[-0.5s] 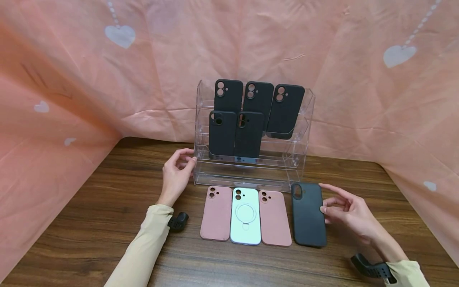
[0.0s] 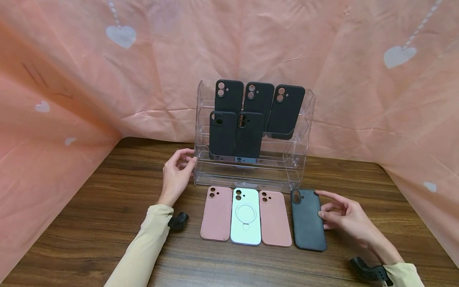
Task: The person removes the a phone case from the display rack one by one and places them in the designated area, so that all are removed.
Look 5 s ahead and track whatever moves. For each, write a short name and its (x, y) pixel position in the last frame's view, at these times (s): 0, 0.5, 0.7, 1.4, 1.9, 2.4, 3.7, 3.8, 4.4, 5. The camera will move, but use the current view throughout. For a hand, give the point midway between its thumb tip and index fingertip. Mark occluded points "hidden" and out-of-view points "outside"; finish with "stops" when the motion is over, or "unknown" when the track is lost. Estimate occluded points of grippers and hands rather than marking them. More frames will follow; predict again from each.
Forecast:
right hand: (320, 203) (315, 207) (315, 207) (315, 208) (322, 193) (325, 177) (304, 150) (302, 148) (286, 142) (270, 137)

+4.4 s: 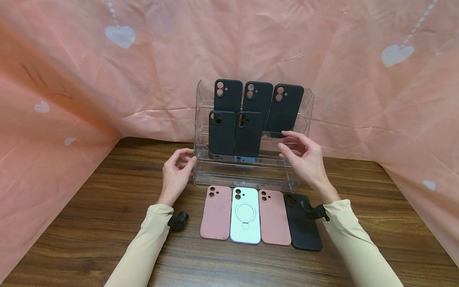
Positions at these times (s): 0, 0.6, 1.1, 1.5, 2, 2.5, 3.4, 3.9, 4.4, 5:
black phone case: (248, 135) (248, 135) (248, 135) (249, 135) (251, 135) (254, 133) (272, 132) (281, 140) (292, 146) (302, 155)
right hand: (285, 141) (269, 137) (264, 136) (265, 137) (267, 137) (271, 136) (289, 137) (298, 143) (309, 150) (320, 160)

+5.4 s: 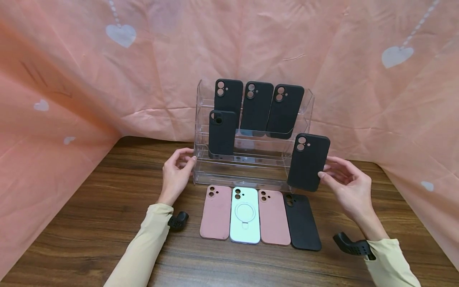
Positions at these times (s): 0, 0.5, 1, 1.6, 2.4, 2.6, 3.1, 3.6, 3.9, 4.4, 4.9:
black phone case: (308, 162) (318, 171) (321, 184) (331, 200) (335, 224) (334, 225) (333, 227) (332, 227) stops
right hand: (326, 167) (335, 176) (338, 187) (349, 201) (350, 216) (348, 217) (345, 220) (344, 223) (348, 217) (342, 190) (326, 174)

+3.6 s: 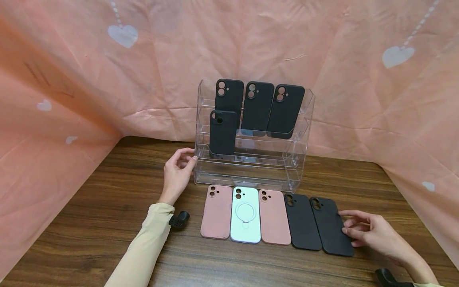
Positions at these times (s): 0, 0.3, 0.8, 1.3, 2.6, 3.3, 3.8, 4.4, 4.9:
right hand: (345, 223) (348, 217) (343, 190) (327, 174) (281, 147) (258, 139) (246, 137) (239, 135) (238, 134)

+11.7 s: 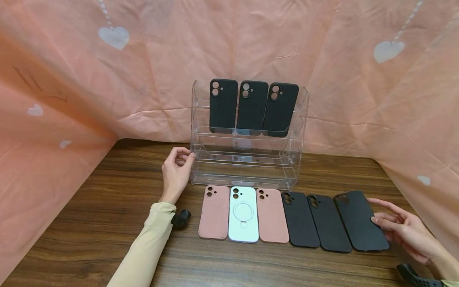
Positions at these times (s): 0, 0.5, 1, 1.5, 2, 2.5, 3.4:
left hand: (196, 153) (196, 153) (196, 153) (196, 153) (193, 136) (206, 115) (218, 101)
right hand: (375, 209) (364, 211) (363, 214) (363, 217) (353, 201) (332, 179) (304, 162)

